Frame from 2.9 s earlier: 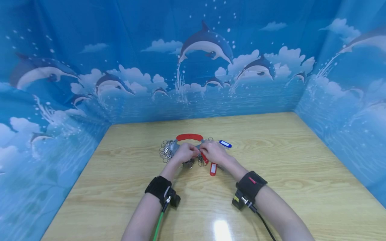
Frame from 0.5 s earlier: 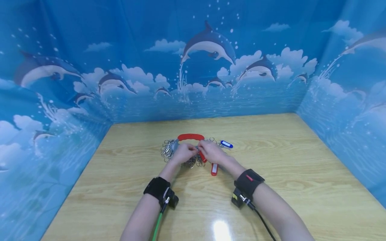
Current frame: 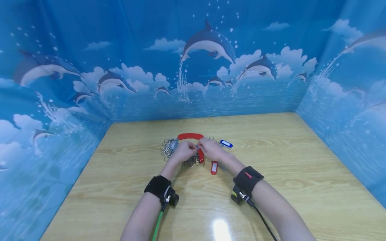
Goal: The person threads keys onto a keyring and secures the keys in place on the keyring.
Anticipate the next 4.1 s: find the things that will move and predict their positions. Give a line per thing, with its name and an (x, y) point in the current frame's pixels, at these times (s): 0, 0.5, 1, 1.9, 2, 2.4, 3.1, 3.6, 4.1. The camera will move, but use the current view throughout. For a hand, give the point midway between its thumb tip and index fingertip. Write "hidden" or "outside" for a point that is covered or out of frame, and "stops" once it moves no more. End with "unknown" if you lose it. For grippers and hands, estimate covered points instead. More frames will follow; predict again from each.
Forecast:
right hand: (197, 147) (197, 149) (198, 148) (198, 150) (198, 150) (197, 150) (197, 153) (196, 151) (194, 160)

